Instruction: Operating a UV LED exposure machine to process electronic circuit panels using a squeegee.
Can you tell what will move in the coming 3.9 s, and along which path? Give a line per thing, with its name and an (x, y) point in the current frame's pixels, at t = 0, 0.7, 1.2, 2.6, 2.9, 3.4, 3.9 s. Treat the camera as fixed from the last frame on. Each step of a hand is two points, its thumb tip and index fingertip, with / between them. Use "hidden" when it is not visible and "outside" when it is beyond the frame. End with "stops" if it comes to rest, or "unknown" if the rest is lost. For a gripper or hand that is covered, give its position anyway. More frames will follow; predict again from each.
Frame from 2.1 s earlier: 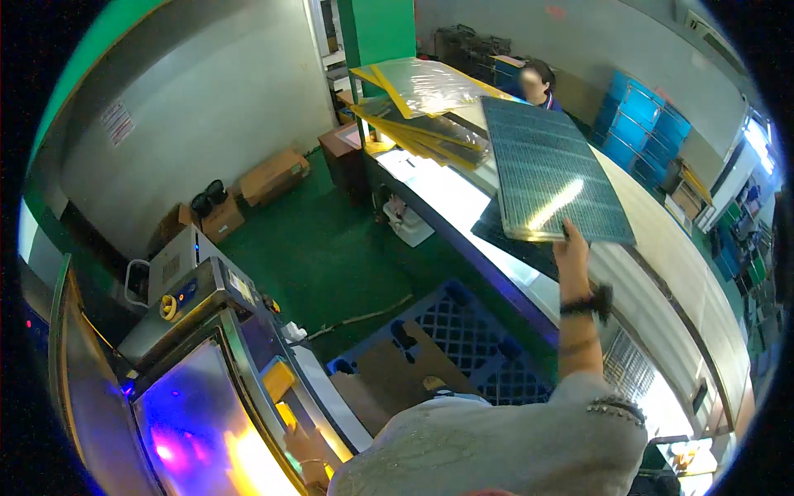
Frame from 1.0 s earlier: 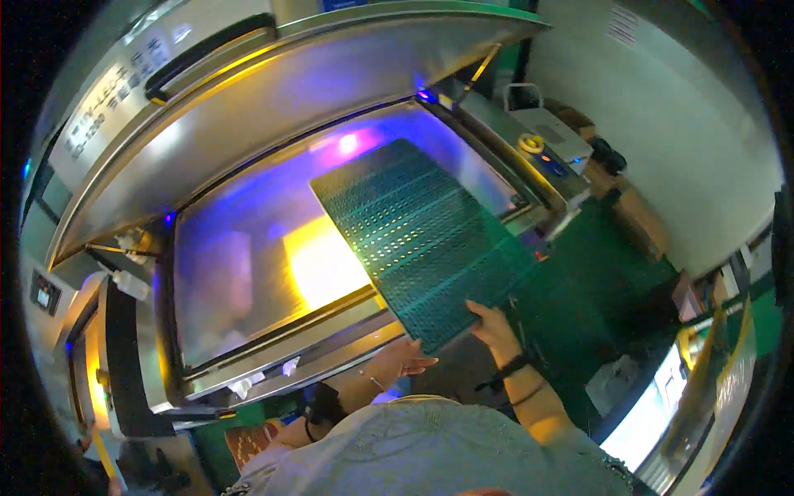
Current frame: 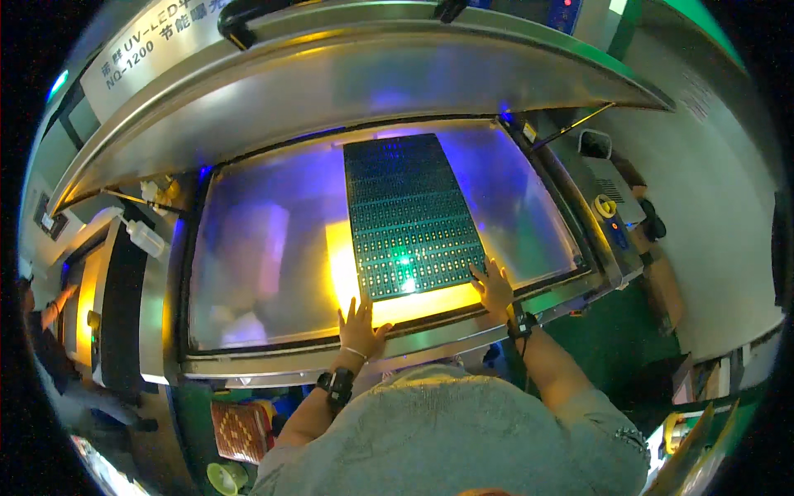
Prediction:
steel-framed transparent lid with black handle: (347, 87) (354, 93) (375, 219) (362, 242) stops
left hand: (389, 326)/(368, 298) (386, 325)/(364, 300) (323, 362)/(351, 349) (380, 334)/(348, 311) (379, 332)/(348, 306) (390, 330)/(356, 307) (386, 332)/(364, 309)
right hand: (472, 284)/(473, 265) (426, 3)/outside (420, 365)/(415, 342) (506, 330)/(516, 315) (500, 341)/(509, 327) (493, 346)/(505, 334) (525, 390)/(525, 384)

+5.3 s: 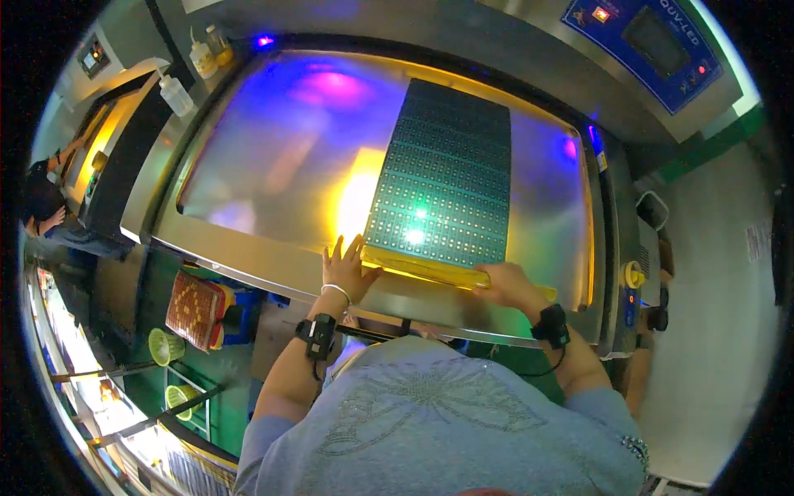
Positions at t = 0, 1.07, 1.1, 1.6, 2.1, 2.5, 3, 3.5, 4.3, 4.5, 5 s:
yellow squeegee: (453, 274) (453, 276) (453, 276) (452, 277) (453, 278) (451, 278) (447, 284) (446, 283) (446, 261) (461, 169) (467, 97)
left hand: (380, 272)/(360, 242) (378, 273)/(361, 242) (378, 273)/(361, 242) (378, 273)/(360, 241) (376, 273)/(362, 240) (374, 275)/(362, 251) (365, 276)/(358, 264) (367, 274)/(360, 261) (369, 277)/(360, 267) (371, 275)/(360, 265) (364, 278)/(355, 275)
right hand: (477, 292)/(476, 271) (471, 293)/(476, 276) (471, 294)/(476, 276) (469, 293)/(474, 273) (466, 296)/(473, 270) (465, 299)/(473, 273) (463, 303)/(464, 280) (471, 306)/(464, 277) (478, 276)/(465, 248) (489, 179)/(475, 162) (490, 105)/(483, 91)

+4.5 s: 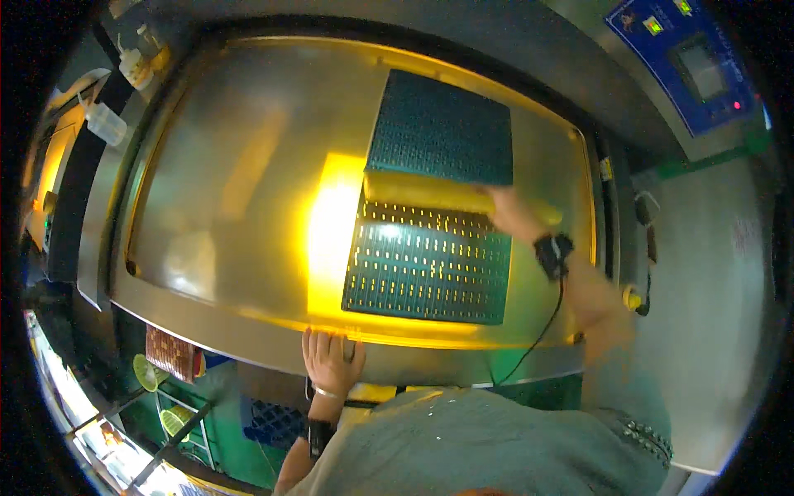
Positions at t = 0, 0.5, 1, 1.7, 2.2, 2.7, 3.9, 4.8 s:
yellow squeegee: (457, 197) (461, 90) (438, 305) (451, 332) (449, 370) (447, 347) (485, 360) (485, 360)
steel-framed transparent lid with black handle: hidden hidden hidden hidden hidden hidden (396, 195) (387, 223)
left hand: (356, 343)/(343, 334) (348, 345)/(339, 342) (402, 339)/(389, 316) (396, 333)/(392, 323) (394, 374)/(397, 370) (386, 373)/(378, 354) (318, 322)/(327, 319) (316, 357)/(326, 359)
right hand: (490, 209)/(473, 187) (488, 104)/(480, 86) (479, 316)/(462, 302) (610, 330)/(618, 330) (553, 372)/(566, 351) (467, 365)/(468, 352) (413, 320)/(411, 306) (361, 372)/(364, 361)

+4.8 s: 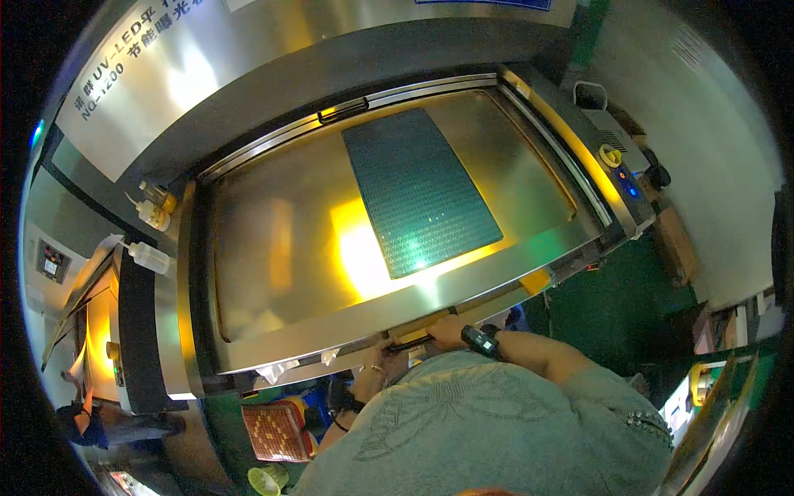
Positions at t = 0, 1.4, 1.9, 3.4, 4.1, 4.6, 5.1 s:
green circuit panel: (417, 191) (417, 191) (446, 179) outside outside stops
green circuit panel: hidden hidden hidden hidden hidden outside (615, 326)
steel-framed transparent lid with black handle: (387, 217) (329, 91) stops
left hand: (390, 343)/(401, 343) (370, 295)/(372, 294) (403, 293)/(399, 300) unknown
right hand: (436, 343)/(435, 335) (465, 168)/(469, 138) (514, 254)/(513, 253) outside outside outside (567, 462)/(585, 445)

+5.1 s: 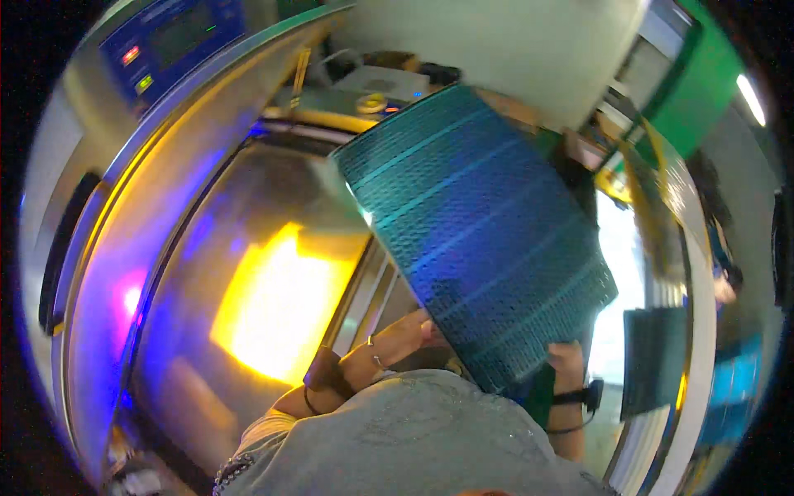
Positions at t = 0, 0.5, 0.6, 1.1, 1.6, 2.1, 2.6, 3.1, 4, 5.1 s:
green circuit panel: (474, 229) (278, 279) (276, 275) (257, 270) stops
steel-framed transparent lid with black handle: (155, 205) (155, 205) (155, 205) (155, 205) (155, 205) (142, 251) (257, 307) (271, 303) (263, 311) (263, 311)
left hand: (432, 321)/(451, 309) (318, 362)/(322, 362) (304, 362)/(308, 364) (322, 360)/(296, 354) (168, 337)/(119, 352) (111, 303)/(94, 311) (356, 388)/(353, 391) (373, 393)/(363, 394) (327, 370)/(291, 372) (335, 359)/(305, 357)
right hand: (552, 350)/(553, 324) (343, 312)/(339, 313) (343, 308)/(342, 313) (350, 271)/(335, 256) (189, 184)/(168, 158) (139, 271)/(112, 246) (369, 368)/(358, 370) (371, 363)/(367, 366) (419, 275)/(414, 259) (456, 294)/(451, 290)

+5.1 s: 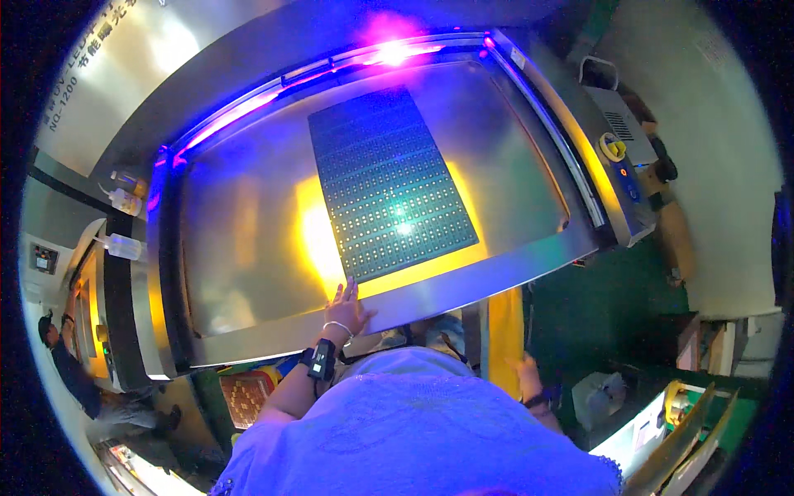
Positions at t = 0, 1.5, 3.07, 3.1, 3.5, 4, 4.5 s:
yellow squeegee: (505, 341) (444, 276) (438, 270) stops
left hand: (376, 313)/(355, 284) (359, 303)/(352, 280) unknown
right hand: (510, 361)/(511, 352) (467, 278)/(453, 264) (466, 272)/(444, 258) stops

